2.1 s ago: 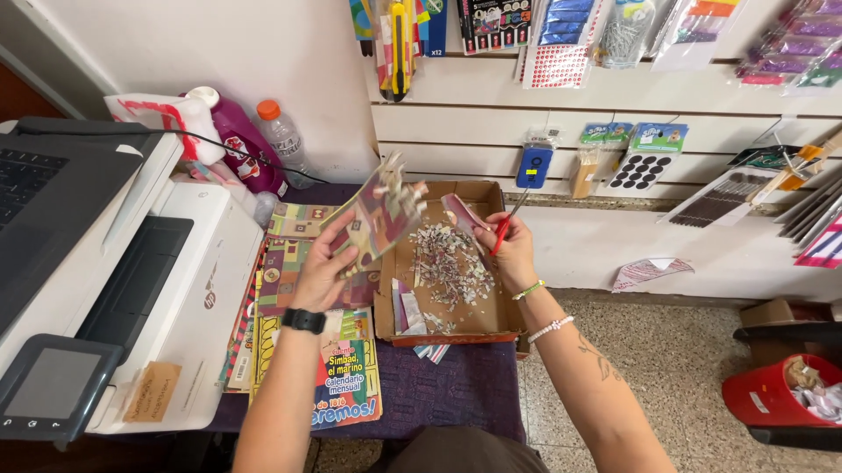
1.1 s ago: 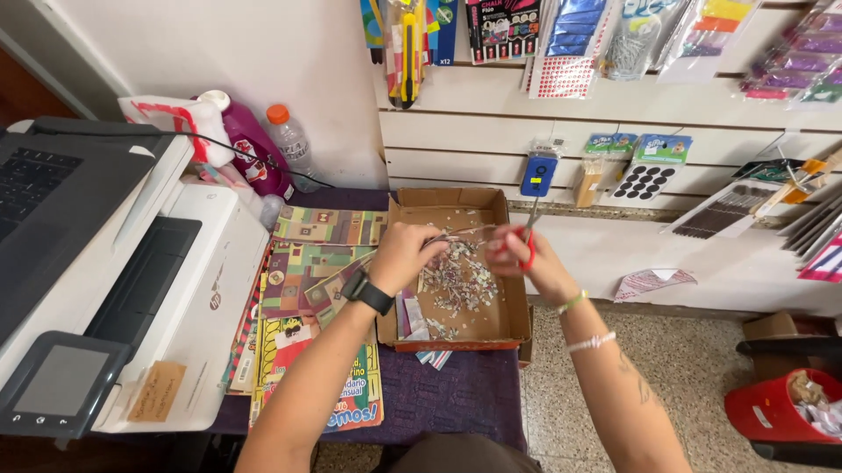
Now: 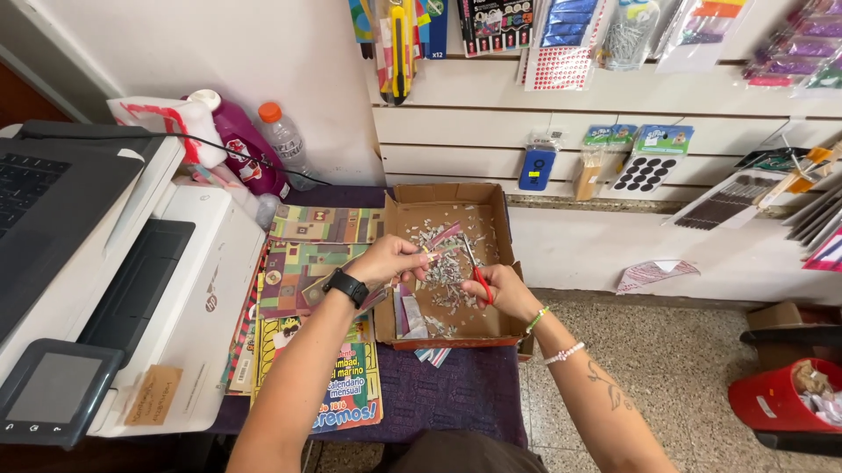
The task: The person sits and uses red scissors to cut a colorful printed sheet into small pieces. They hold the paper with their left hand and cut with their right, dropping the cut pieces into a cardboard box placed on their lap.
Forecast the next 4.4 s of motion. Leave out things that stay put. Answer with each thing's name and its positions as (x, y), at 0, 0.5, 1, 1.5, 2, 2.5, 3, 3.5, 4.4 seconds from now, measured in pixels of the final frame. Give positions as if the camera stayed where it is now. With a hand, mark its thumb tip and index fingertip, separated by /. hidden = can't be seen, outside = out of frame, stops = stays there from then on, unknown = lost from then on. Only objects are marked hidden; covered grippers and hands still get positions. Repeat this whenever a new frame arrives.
red-handled scissors: (476, 269) (476, 270) (476, 277) (473, 286) (474, 299) (466, 297) (471, 280) (475, 290) (466, 300)
pink patterned paper strip: (441, 242) (443, 254) (440, 259) (450, 270) (450, 252) (448, 248) (447, 259) (447, 257) (442, 276)
left hand: (427, 259)/(428, 268) (431, 271)/(430, 280) (431, 274)/(428, 283) (438, 282)/(436, 292) (436, 257)/(434, 270) (435, 256)/(434, 262) (437, 268)/(440, 271) (433, 268)/(436, 267) (429, 280)/(432, 283)
right hand: (459, 287)/(472, 301) (459, 288)/(471, 300) (458, 297)/(476, 307) (448, 301)/(463, 303) (457, 319)/(457, 312) (451, 313)/(448, 304) (452, 292)/(462, 302) (459, 305)/(469, 309) (450, 317)/(469, 328)

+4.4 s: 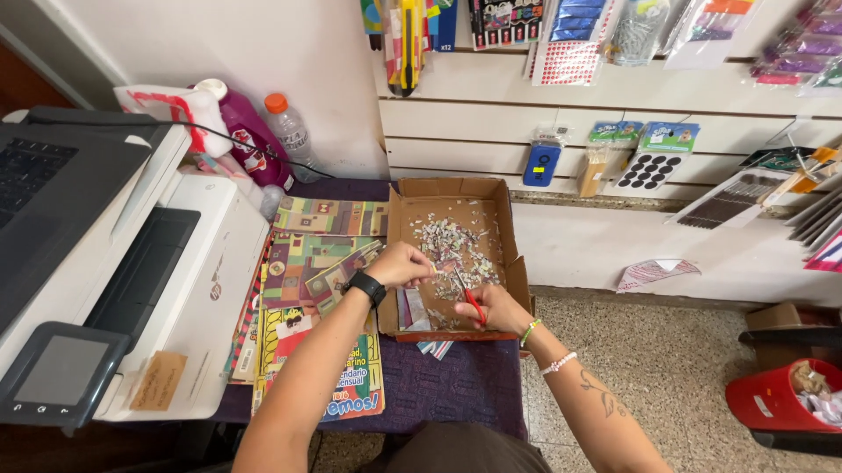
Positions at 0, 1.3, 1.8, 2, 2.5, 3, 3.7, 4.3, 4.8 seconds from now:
red-handled scissors: (467, 293) (462, 295) (464, 289) (467, 278) (469, 276) (467, 275) (474, 262) (469, 264) (490, 239)
pink patterned paper strip: (443, 269) (444, 267) (447, 263) (445, 253) (447, 254) (446, 256) (454, 233) (450, 236) (463, 245)
left hand: (431, 273)/(433, 277) (435, 273)/(436, 275) (439, 267)/(440, 269) (441, 258)/(442, 261) (445, 258)/(445, 260) (447, 258)/(447, 262) (451, 235)/(445, 229) (445, 240)/(441, 235) (462, 250)/(460, 238)
right hand: (452, 311)/(470, 321) (448, 304)/(457, 320) (446, 296)/(457, 316) (450, 292)/(464, 307) (452, 289)/(469, 302) (450, 287)/(467, 300) (452, 267)/(463, 285) (454, 281)/(469, 292) (460, 253)/(470, 240)

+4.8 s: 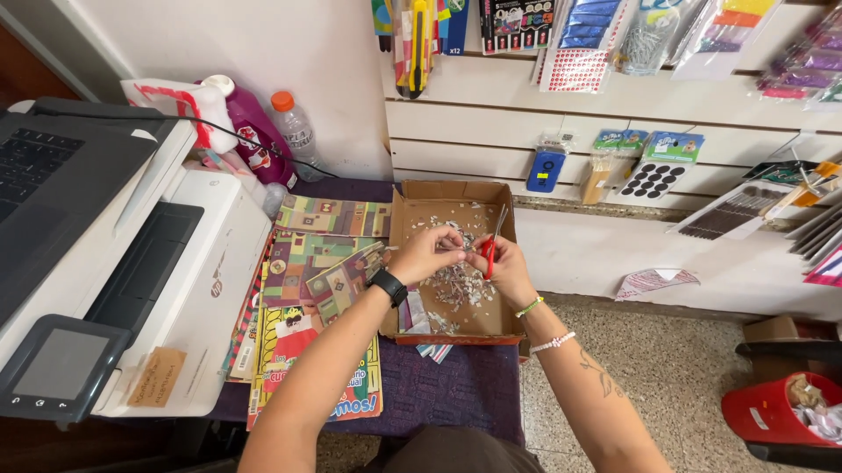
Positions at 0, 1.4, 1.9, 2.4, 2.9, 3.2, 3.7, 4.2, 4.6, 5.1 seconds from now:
red-handled scissors: (492, 244) (469, 268) (469, 269) (471, 270) (471, 270) (484, 258) (493, 257) (474, 283) stops
pink patterned paper strip: (464, 250) (447, 238) (449, 238) (449, 238) (450, 238) (458, 257) (461, 243) (461, 245) (463, 250) (467, 253)
left hand: (463, 255)/(462, 243) (440, 234)/(440, 229) (443, 235)/(442, 229) (440, 234)/(439, 229) (443, 234)/(442, 229) (451, 257)/(454, 250) (464, 243)/(462, 245) (462, 249)/(457, 246) (464, 253)/(458, 250) (471, 262)/(464, 260)
right hand: (461, 257)/(472, 245) (453, 275)/(457, 292) (452, 277)/(461, 297) (454, 276)/(461, 298) (453, 276)/(457, 297) (454, 273)/(463, 262) (455, 266)/(464, 260) (458, 297)/(464, 306) (455, 295)/(466, 309) (456, 289)/(465, 306)

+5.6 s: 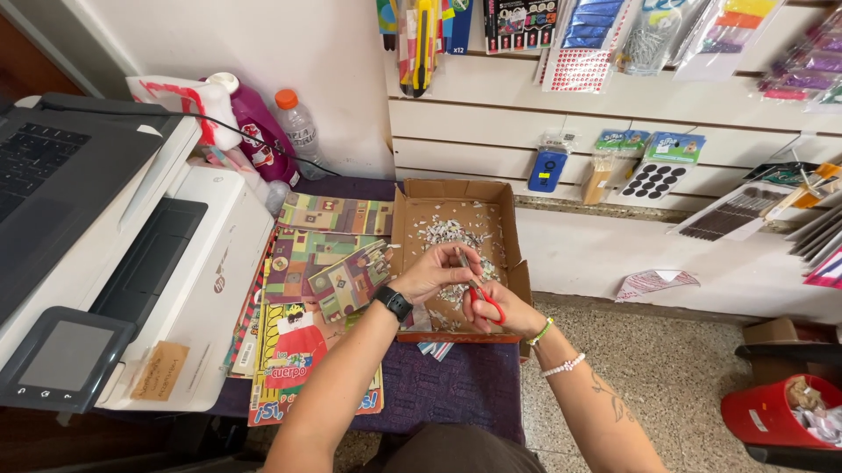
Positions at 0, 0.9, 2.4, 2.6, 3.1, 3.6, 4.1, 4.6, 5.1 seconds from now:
red-handled scissors: (479, 290) (501, 257) (497, 270) (484, 288) (474, 293) (472, 288) (490, 267) (500, 258) (499, 261)
left hand: (474, 273)/(479, 255) (473, 279)/(479, 232) (464, 254)/(463, 248) (460, 256)/(458, 252) (455, 265)/(454, 261) (454, 261)/(453, 258) (460, 268)/(459, 265) (460, 270)/(459, 267) (471, 272)/(463, 269)
right hand: (467, 303)/(467, 320) (464, 267)/(477, 249) (473, 273)/(475, 289) (467, 294)/(468, 312) (459, 297)/(461, 322) (454, 292)/(459, 318) (460, 274)/(464, 270) (470, 267)/(478, 257) (468, 272)/(473, 263)

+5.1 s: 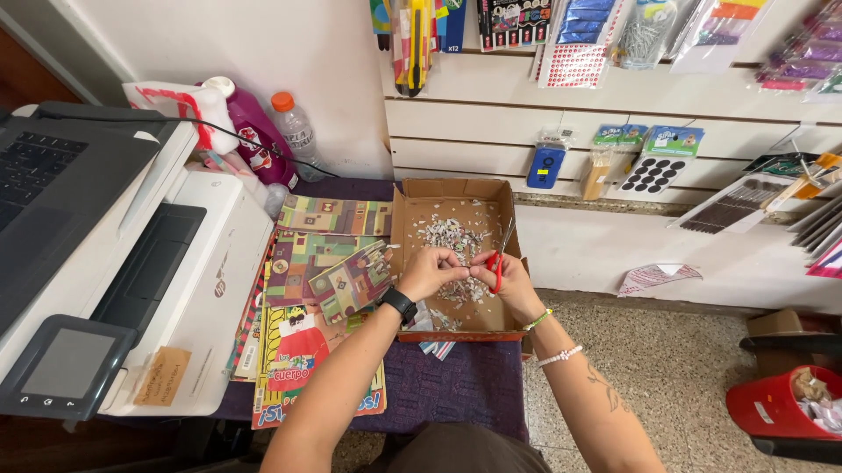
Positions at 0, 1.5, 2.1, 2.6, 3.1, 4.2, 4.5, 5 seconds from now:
red-handled scissors: (499, 259) (472, 283) (469, 283) (468, 285) (499, 256) (480, 280) stops
pink patterned paper strip: (468, 269) (456, 254) (456, 254) (454, 254) (467, 261) (464, 245) stops
left hand: (470, 271)/(463, 268) (449, 255)/(451, 252) (454, 255)/(449, 252) (452, 254)/(448, 252) (468, 264)/(462, 257) (458, 241)/(462, 243) (462, 248)/(465, 251) (463, 244)/(465, 249)
right hand: (468, 271)/(472, 261) (456, 290)/(463, 312) (452, 290)/(462, 313) (451, 293)/(460, 315) (464, 268)/(468, 254) (463, 284)/(460, 300) (458, 286)/(462, 307) (459, 286)/(465, 306)

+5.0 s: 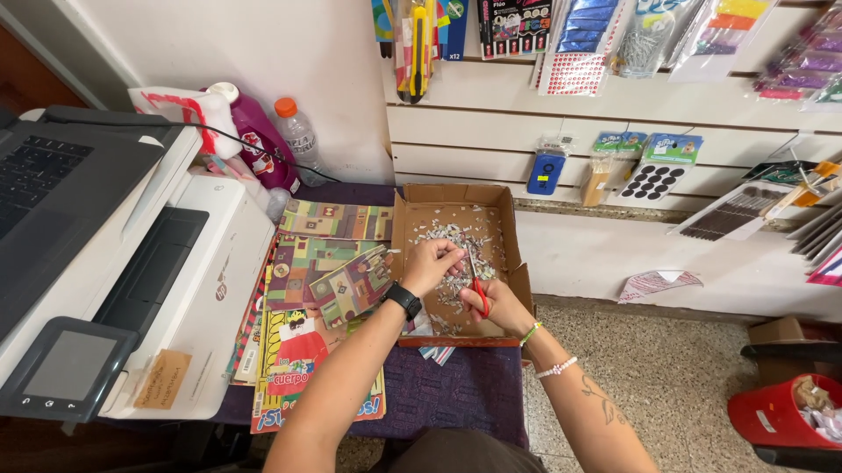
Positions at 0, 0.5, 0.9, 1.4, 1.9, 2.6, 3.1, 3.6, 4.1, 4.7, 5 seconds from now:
red-handled scissors: (475, 282) (472, 284) (479, 279) (471, 286) (486, 282) (516, 284) (503, 273) (515, 256) stops
white and purple paper piece: (420, 323) (420, 323) (420, 323) (420, 323) (420, 323) (414, 311) (465, 275) (470, 261) (475, 263) (469, 257) (474, 252)
left hand: (462, 250)/(464, 255) (462, 251)/(464, 258) (459, 248)/(464, 253) (460, 258)/(464, 259) (466, 256)/(458, 266) (420, 297)/(421, 306) (459, 283)/(453, 275) (466, 270)/(460, 255) (485, 283)/(483, 249) (464, 260)/(448, 246) (472, 264)/(470, 259)
right hand: (457, 292)/(463, 312) (455, 291)/(459, 315) (459, 288)/(464, 308) (453, 294)/(459, 314) (466, 286)/(471, 309) (496, 285)/(494, 301) (470, 284)/(482, 256) (479, 262)/(493, 252) (482, 256)/(489, 248) (480, 259)/(488, 252) (482, 254)/(495, 251)

